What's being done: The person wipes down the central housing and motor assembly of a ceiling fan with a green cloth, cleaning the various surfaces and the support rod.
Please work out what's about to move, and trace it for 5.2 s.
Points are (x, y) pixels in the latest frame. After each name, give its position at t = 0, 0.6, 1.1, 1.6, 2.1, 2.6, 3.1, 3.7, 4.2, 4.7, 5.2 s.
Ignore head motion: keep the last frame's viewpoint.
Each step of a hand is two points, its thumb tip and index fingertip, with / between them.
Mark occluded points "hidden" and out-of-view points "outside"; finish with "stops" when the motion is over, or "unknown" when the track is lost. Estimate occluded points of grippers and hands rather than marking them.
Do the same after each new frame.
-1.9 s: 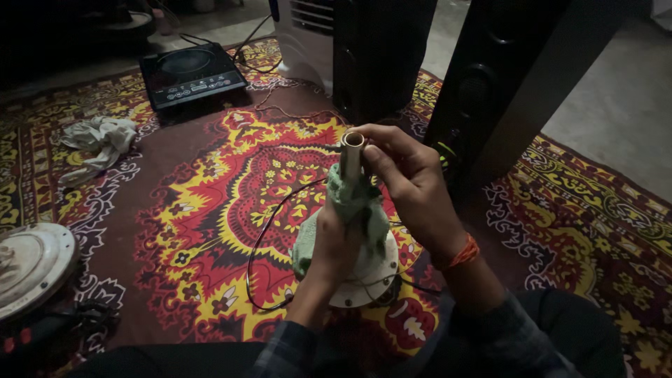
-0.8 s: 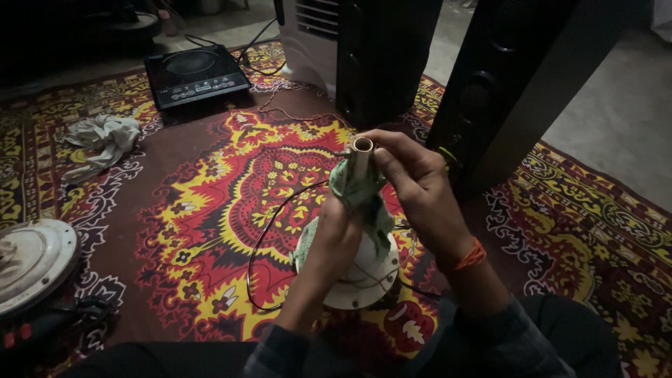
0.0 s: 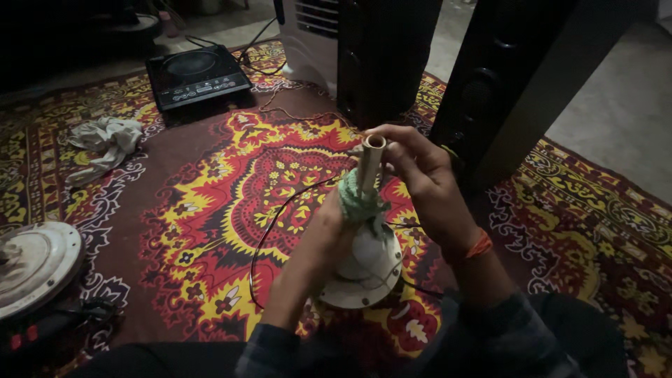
green cloth: (359, 202) (372, 194) (360, 209) (363, 217) (355, 217) (313, 240) (303, 252) (297, 234) (303, 244) (293, 242) (282, 244)
white ceiling fan motor with rod: (365, 252) (369, 252) (375, 254) (380, 252) (377, 246) (358, 240) (354, 240) (337, 264) (350, 250) (342, 250) (340, 252)
left hand: (360, 216)/(364, 191) (378, 209)/(368, 190) (364, 200)/(373, 181) (364, 194)/(378, 179) (343, 198)/(358, 174) (311, 214)/(328, 203) (291, 230)/(308, 215) (297, 207)/(308, 199) (302, 216)/(315, 208) (279, 231)/(302, 206) (273, 210)/(280, 193)
right hand: (390, 144)/(368, 135) (375, 156)/(408, 112) (397, 144)/(403, 102) (379, 163)/(392, 115) (388, 138)/(417, 94) (390, 138)/(418, 97) (382, 146)/(403, 104) (324, 200)/(324, 203) (340, 179)/(321, 187) (348, 180)/(326, 188) (340, 186)/(319, 192)

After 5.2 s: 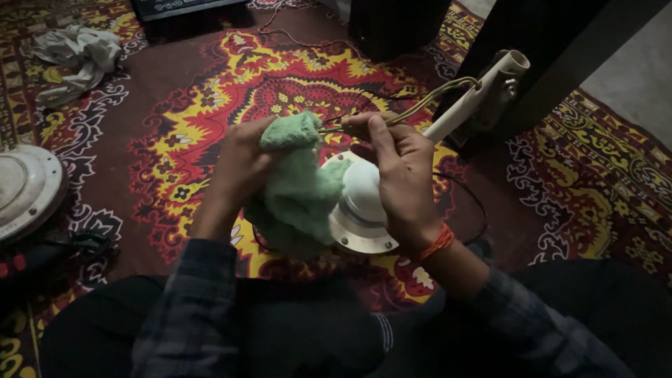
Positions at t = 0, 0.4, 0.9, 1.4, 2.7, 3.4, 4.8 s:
green cloth: (294, 184) (291, 183) (292, 188) (271, 194) (283, 188) (339, 163) (299, 190)
white ceiling fan motor with rod: (363, 194) (368, 195) (371, 192) (371, 191) (377, 184) (364, 198) (371, 186)
left hand: (284, 143)/(292, 124) (272, 155)/(293, 136) (260, 154)/(278, 129) (267, 139)/(256, 150) (279, 154)/(296, 139) (332, 177)/(343, 152) (301, 166)/(315, 151)
right hand: (377, 115)/(347, 123) (397, 109)/(367, 114) (403, 104)/(370, 113) (405, 96)/(371, 106) (429, 76)/(406, 65) (354, 136)/(341, 128) (400, 125)/(397, 114)

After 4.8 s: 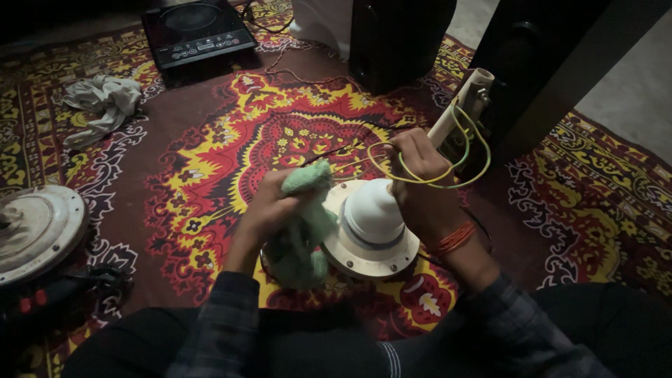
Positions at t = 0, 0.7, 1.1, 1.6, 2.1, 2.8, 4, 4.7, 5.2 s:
green cloth: (304, 220) (278, 212) (329, 166) (428, 137) (349, 200) (348, 203) (365, 185) (370, 187) (374, 192)
white ceiling fan motor with rod: (372, 215) (373, 215) (378, 214) (392, 224) (399, 226) (415, 228) (396, 222) (398, 222) (392, 222)
left hand: (306, 198)/(319, 183) (262, 159)/(269, 162) (325, 150)/(339, 142) (429, 155)/(431, 128) (437, 152)/(431, 136) (429, 171)/(414, 157) (385, 215)/(374, 198) (381, 231)/(368, 191) (380, 221)/(370, 191)
right hand: (395, 158)/(391, 149) (391, 213)/(386, 203) (442, 215)/(429, 209) (427, 205)/(417, 192) (446, 177)/(438, 163) (498, 82)/(469, 65) (496, 88)/(474, 62) (448, 112)/(485, 69) (444, 122)/(424, 122)

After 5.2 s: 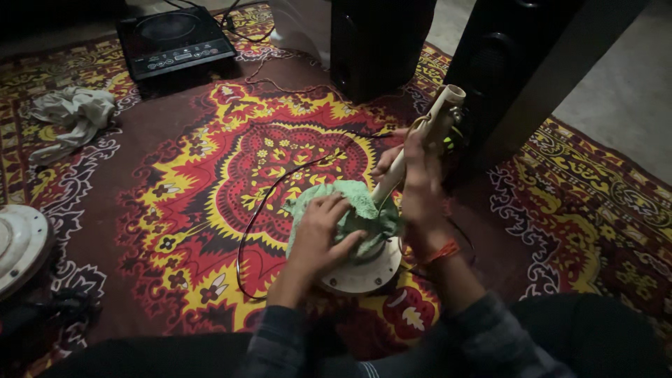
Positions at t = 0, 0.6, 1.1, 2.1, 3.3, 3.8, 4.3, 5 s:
green cloth: (352, 207) (313, 211) (355, 215) (336, 201) (331, 207) (333, 205) (333, 204) (323, 211)
white ceiling fan motor with rod: (370, 239) (373, 236) (365, 238) (342, 229) stops
left hand: (359, 237)/(348, 206) (367, 227)/(350, 201) (347, 193)/(344, 202) (313, 191)/(323, 194) (311, 189)/(316, 196) (308, 183)/(325, 192) (308, 190)/(322, 191) (305, 192)/(319, 193)
right hand: (416, 137)/(397, 135) (367, 208)/(367, 211) (387, 187)/(366, 192) (346, 242)/(359, 199) (334, 240)/(351, 199) (339, 244)/(344, 195) (329, 235)/(348, 190) (325, 246)/(343, 193)

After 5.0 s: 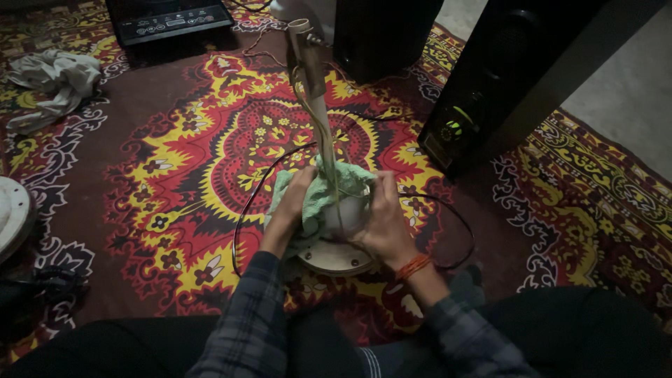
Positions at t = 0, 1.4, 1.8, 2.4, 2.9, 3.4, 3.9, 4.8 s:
green cloth: (326, 193) (325, 202) (322, 201) (329, 199) (335, 192) (338, 195) (286, 231) (307, 234)
white ceiling fan motor with rod: (342, 215) (345, 218) (345, 220) (338, 226) (336, 234) (341, 230) (332, 207) (331, 193)
left hand: (308, 172)/(322, 174) (306, 170)/(320, 178) (303, 170)/(321, 174) (307, 163)/(324, 172) (284, 137)/(310, 128) (335, 185)/(331, 154) (271, 220)/(276, 185) (297, 209)/(302, 189)
right hand: (330, 230)/(352, 176) (339, 231)/(367, 159) (348, 232)/(359, 161) (329, 233)/(338, 170) (334, 221)/(335, 177) (337, 232)/(382, 149) (320, 228)/(366, 145) (306, 174)/(397, 84)

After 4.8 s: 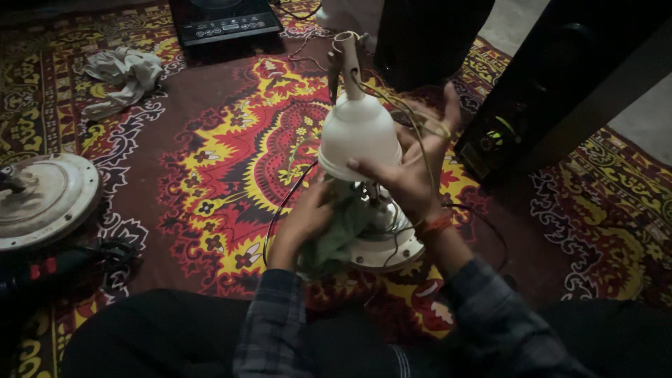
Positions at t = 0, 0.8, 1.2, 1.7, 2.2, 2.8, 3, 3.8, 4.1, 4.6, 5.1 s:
green cloth: (338, 229) (330, 221) (338, 218) (319, 212) (320, 215) (346, 219) (351, 221) (322, 208) (322, 207) (314, 210) (319, 208)
white ceiling fan motor with rod: (368, 189) (365, 190) (374, 186) (379, 184) (381, 178) (380, 185) (379, 185) (381, 185) (378, 183) (376, 190) (384, 186)
left hand: (331, 204)/(337, 186) (329, 166)/(341, 155) (344, 183)/(355, 174) (373, 178)/(369, 173) (384, 173)/(375, 169) (343, 189)/(348, 185) (355, 177)/(367, 176) (380, 182)/(376, 166) (373, 207)/(371, 204) (296, 186)/(299, 177) (365, 214)/(364, 203)
right hand: (352, 167)/(444, 88) (381, 190)/(387, 176) (384, 184)/(383, 153) (389, 171)/(380, 149) (389, 171)/(382, 143) (399, 165)/(385, 140) (397, 167)/(384, 149) (395, 172)/(385, 144) (388, 173)/(386, 142) (390, 174)/(387, 139) (394, 164)/(392, 143)

